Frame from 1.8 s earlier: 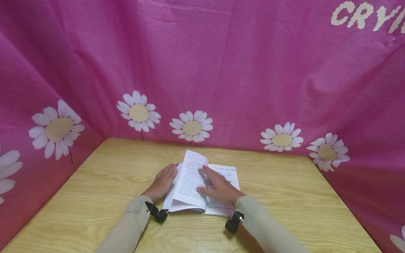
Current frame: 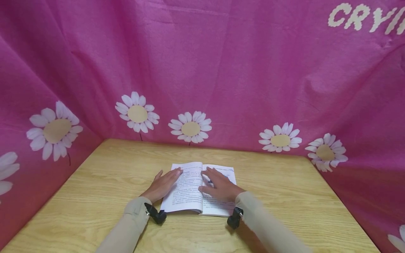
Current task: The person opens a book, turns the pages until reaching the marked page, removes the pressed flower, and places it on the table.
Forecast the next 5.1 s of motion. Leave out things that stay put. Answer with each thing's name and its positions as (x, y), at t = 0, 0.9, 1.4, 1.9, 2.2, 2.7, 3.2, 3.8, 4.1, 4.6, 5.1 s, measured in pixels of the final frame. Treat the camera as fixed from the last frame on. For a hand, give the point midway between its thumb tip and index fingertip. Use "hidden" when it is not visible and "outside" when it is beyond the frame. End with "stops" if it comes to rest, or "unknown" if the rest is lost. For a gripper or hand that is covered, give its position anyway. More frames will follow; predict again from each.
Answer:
illustrated paperback book: (202, 189) (203, 190) (206, 188) (212, 187) stops
left hand: (185, 169) (191, 182) (194, 181) (201, 180) unknown
right hand: (204, 177) (225, 178) (227, 177) (233, 176) (234, 175) (235, 168) (238, 168) (231, 169) (220, 171) (205, 175) (200, 180)

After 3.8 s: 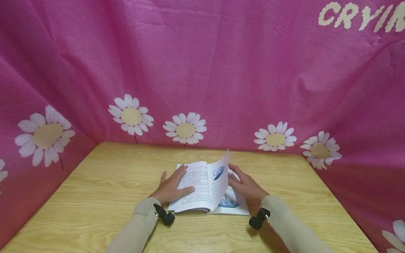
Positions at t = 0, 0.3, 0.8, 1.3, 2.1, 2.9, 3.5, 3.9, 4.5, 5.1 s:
left hand: (194, 174) (187, 165) (184, 162) (187, 164) (196, 179) stops
right hand: (227, 169) (216, 171) (201, 176) (196, 182) (212, 174) (230, 177) (230, 178) unknown

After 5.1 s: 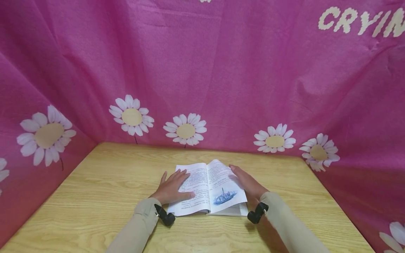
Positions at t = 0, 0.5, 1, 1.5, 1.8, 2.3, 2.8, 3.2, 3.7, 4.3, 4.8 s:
left hand: (195, 181) (189, 167) (184, 163) (183, 162) (191, 172) (193, 176) stops
right hand: (231, 164) (224, 166) (205, 166) (196, 176) (196, 177) (203, 173) (228, 172) (232, 174) (230, 178) (228, 176) (229, 174)

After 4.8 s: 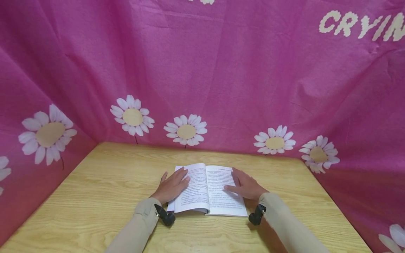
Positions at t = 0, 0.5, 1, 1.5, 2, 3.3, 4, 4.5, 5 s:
right hand: (229, 175) (229, 179) (227, 174) (222, 178) (231, 165) (198, 182) (196, 183) (202, 180) (227, 174)

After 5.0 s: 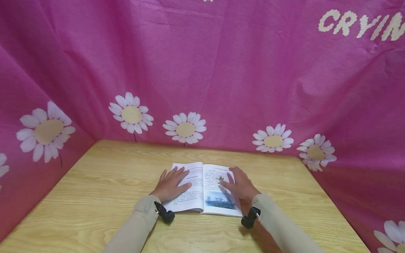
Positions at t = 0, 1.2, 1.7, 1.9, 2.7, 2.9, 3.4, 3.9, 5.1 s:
small pressed flower: (221, 179) (228, 179) (230, 179) (230, 178) (233, 177) (237, 175) (249, 177) (249, 179) hidden
right hand: (226, 172) (237, 179) (238, 183) (238, 183) (242, 180) (245, 179) (256, 182) (257, 184) (237, 184)

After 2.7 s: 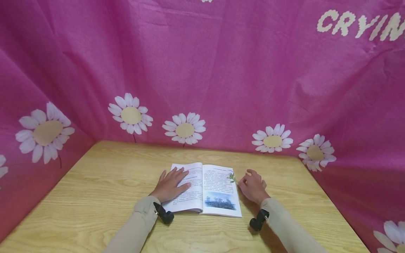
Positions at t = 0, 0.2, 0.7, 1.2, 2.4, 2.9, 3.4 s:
illustrated paperback book: (202, 189) (202, 189) (202, 189) (202, 189) (204, 188) (206, 188) (220, 191)
small pressed flower: (232, 178) (237, 176) (249, 177) (249, 179) hidden (250, 179) (250, 179)
right hand: (242, 181) (245, 179) (256, 182) (256, 185) (236, 184) (234, 189) (249, 185)

